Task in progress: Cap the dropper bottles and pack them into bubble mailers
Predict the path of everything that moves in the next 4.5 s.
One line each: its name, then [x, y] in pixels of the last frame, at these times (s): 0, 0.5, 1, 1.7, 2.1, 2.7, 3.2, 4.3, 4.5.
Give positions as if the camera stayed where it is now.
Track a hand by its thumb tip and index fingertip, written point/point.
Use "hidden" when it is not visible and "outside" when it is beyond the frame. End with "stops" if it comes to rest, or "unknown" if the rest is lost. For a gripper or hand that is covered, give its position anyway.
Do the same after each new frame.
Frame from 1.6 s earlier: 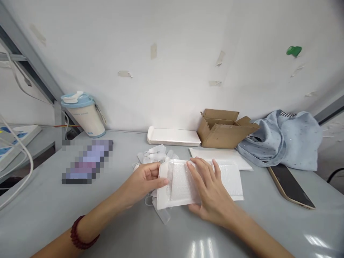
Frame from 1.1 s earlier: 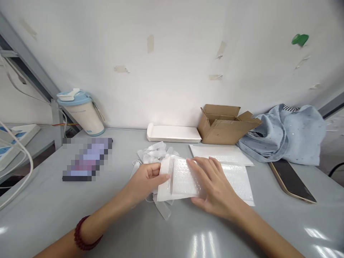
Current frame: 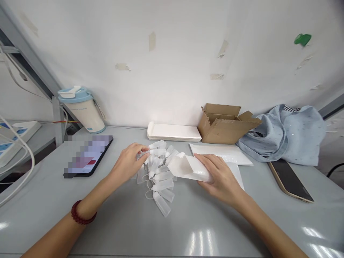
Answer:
white bubble mailer: [204, 172] [206, 174] [202, 184] [198, 188] [198, 186] [200, 185] [203, 180] [206, 174] [206, 174]
translucent dropper bottle: [157, 152] [165, 161] hidden hidden hidden hidden hidden hidden hidden
translucent dropper bottle: [157, 145] [157, 145] [157, 145] [157, 145] [157, 145] [157, 144] [171, 170] hidden hidden
translucent dropper bottle: [163, 185] [163, 185] [163, 185] [163, 185] [163, 185] [163, 185] [163, 185] [156, 198] [157, 198]
left hand: [149, 153]/[150, 152] [157, 160]/[155, 162] [172, 174]/[174, 176] [168, 166]/[172, 171] [153, 151]/[155, 149] [151, 147]/[152, 145] [164, 170]/[168, 170] [135, 194]/[139, 202] [136, 190]/[141, 197]
right hand: [201, 175]/[193, 156] [198, 178]/[191, 157] [193, 189]/[183, 165] [188, 196]/[180, 168] [189, 193]/[181, 167] [191, 192]/[184, 165] [195, 185]/[187, 161] [199, 178]/[193, 155] [199, 178]/[193, 155]

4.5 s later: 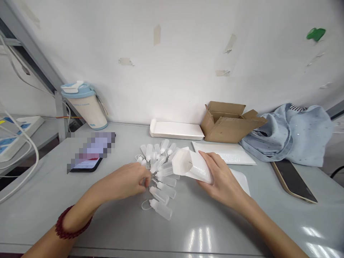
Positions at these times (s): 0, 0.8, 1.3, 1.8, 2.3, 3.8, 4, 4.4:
white bubble mailer: [210, 172] [213, 174] [207, 183] [211, 186] [210, 186] [218, 186] [222, 182] [230, 181]
translucent dropper bottle: [160, 195] [164, 190] [175, 180] hidden hidden hidden hidden hidden
left hand: [139, 186]/[144, 194] [147, 187]/[147, 193] [169, 177]/[168, 187] [170, 182]/[175, 192] [168, 197]/[162, 202] [174, 184]/[186, 179] [172, 181]/[184, 179] [175, 183]/[187, 181]
right hand: [202, 176]/[196, 153] [201, 178]/[196, 155] [196, 189]/[186, 164] [192, 190]/[183, 166] [191, 191]/[182, 167] [202, 187]/[186, 178] [201, 181]/[191, 174] [203, 178]/[194, 174]

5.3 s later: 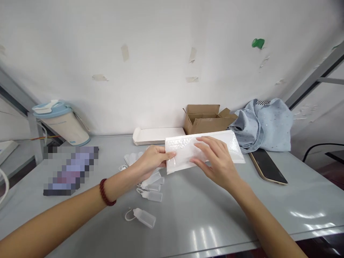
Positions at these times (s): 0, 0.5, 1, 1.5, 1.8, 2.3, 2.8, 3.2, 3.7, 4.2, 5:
white bubble mailer: [202, 150] [205, 150] [206, 149] [204, 151] [209, 146] stops
white bubble mailer: [159, 134] [159, 134] [159, 134] [159, 134] [159, 134] [160, 133] [164, 135] [175, 156] [175, 167] [182, 181] [193, 170]
translucent dropper bottle: [145, 218] [145, 218] [145, 218] [145, 218] [145, 218] [145, 218] [145, 218] [145, 218] [145, 218] [145, 218] [152, 189]
left hand: [179, 152]/[179, 157] [191, 149]/[188, 151] [194, 150]/[187, 157] [173, 138]/[170, 143] [162, 140]/[161, 136] [161, 140]/[161, 136] [151, 141]/[157, 146] [168, 171]/[171, 172] [149, 163]/[153, 155] [158, 182]/[147, 190] [145, 200]/[144, 201]
right hand: [193, 157]/[195, 146] [210, 153]/[202, 141] [215, 153]/[203, 140] [205, 158]/[200, 152] [204, 159]/[203, 158] [203, 157]/[199, 152] [193, 156]/[191, 142] [195, 162]/[182, 150] [185, 179]/[173, 155] [180, 191]/[168, 163] [188, 176]/[179, 156]

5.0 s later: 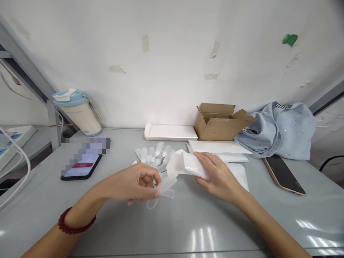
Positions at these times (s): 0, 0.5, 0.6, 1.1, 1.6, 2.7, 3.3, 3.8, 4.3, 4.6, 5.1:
white bubble mailer: [207, 170] [204, 177] [203, 177] [204, 178] [208, 165] [204, 179] [209, 165] [208, 166] [205, 172] [202, 174] [203, 175]
translucent dropper bottle: [166, 185] [171, 171] [173, 171] hidden hidden hidden hidden hidden hidden hidden hidden
translucent dropper bottle: hidden hidden hidden hidden hidden hidden [147, 159] [158, 155] [163, 158] [171, 164] hidden
left hand: [160, 196]/[158, 196] [166, 174]/[170, 169] [166, 172]/[174, 168] [173, 175]/[176, 183] [158, 181]/[156, 180] [168, 176]/[173, 181] [153, 158]/[156, 154] [159, 158]/[164, 150] [154, 157]/[155, 157] [162, 164]/[169, 164] [162, 166]/[164, 169]
right hand: [201, 175]/[193, 155] [198, 182]/[186, 163] [198, 181]/[186, 163] [196, 183]/[185, 163] [202, 169]/[198, 150] [195, 184]/[184, 165] [201, 168]/[199, 150] [199, 170]/[196, 152] [197, 175]/[191, 156] stops

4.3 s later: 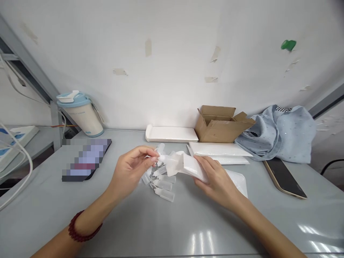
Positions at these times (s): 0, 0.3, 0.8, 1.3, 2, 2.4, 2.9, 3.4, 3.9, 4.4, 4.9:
white bubble mailer: [206, 173] [204, 175] [205, 177] [205, 177] [202, 185] [201, 189] [201, 187] [201, 183] [199, 180] [205, 182] [212, 180]
translucent dropper bottle: [165, 159] [172, 166] hidden hidden hidden hidden hidden hidden hidden hidden hidden
left hand: [156, 158]/[156, 158] [163, 165]/[171, 165] [163, 167]/[165, 170] [164, 168]/[169, 171] [169, 176]/[173, 184] [165, 183]/[172, 194] [167, 181]/[171, 189] [170, 177]/[178, 175] [172, 169]/[170, 186] [166, 163]/[166, 179] [176, 188]/[187, 175]
right hand: [198, 176]/[192, 158] [197, 179]/[190, 159] [197, 179]/[190, 160] [198, 178]/[192, 159] [195, 188]/[183, 171] [192, 193]/[180, 176] [191, 192]/[181, 174] [198, 189]/[187, 167] [191, 183]/[186, 168] [197, 185]/[182, 175] [202, 187]/[184, 177]

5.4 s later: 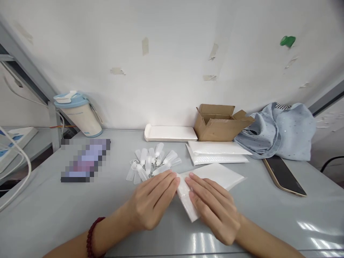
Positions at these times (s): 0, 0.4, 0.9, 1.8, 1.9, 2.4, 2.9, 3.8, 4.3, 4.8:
white bubble mailer: [209, 183] [215, 187] [212, 188] [221, 148] [221, 147] [222, 146] stops
white bubble mailer: [171, 133] [171, 133] [171, 133] [171, 133] [171, 133] [171, 133] [171, 131] [186, 149] [180, 156] [191, 181]
left hand: [172, 192]/[179, 184] [168, 186]/[176, 182] [172, 191]/[181, 184] [201, 142]/[199, 143] [200, 144]/[197, 144] [181, 137]/[179, 133] [172, 136]/[172, 133] [174, 159]/[183, 155] [149, 146]/[147, 133] [164, 173]/[167, 172]
right hand: [195, 197]/[190, 202] [194, 214]/[196, 226] [195, 214]/[194, 225] [214, 149]/[215, 140] [212, 151]/[213, 141] [215, 148]/[218, 135] [207, 154]/[206, 144] [209, 161]/[203, 149] [208, 168]/[193, 153] [186, 198]/[181, 162]

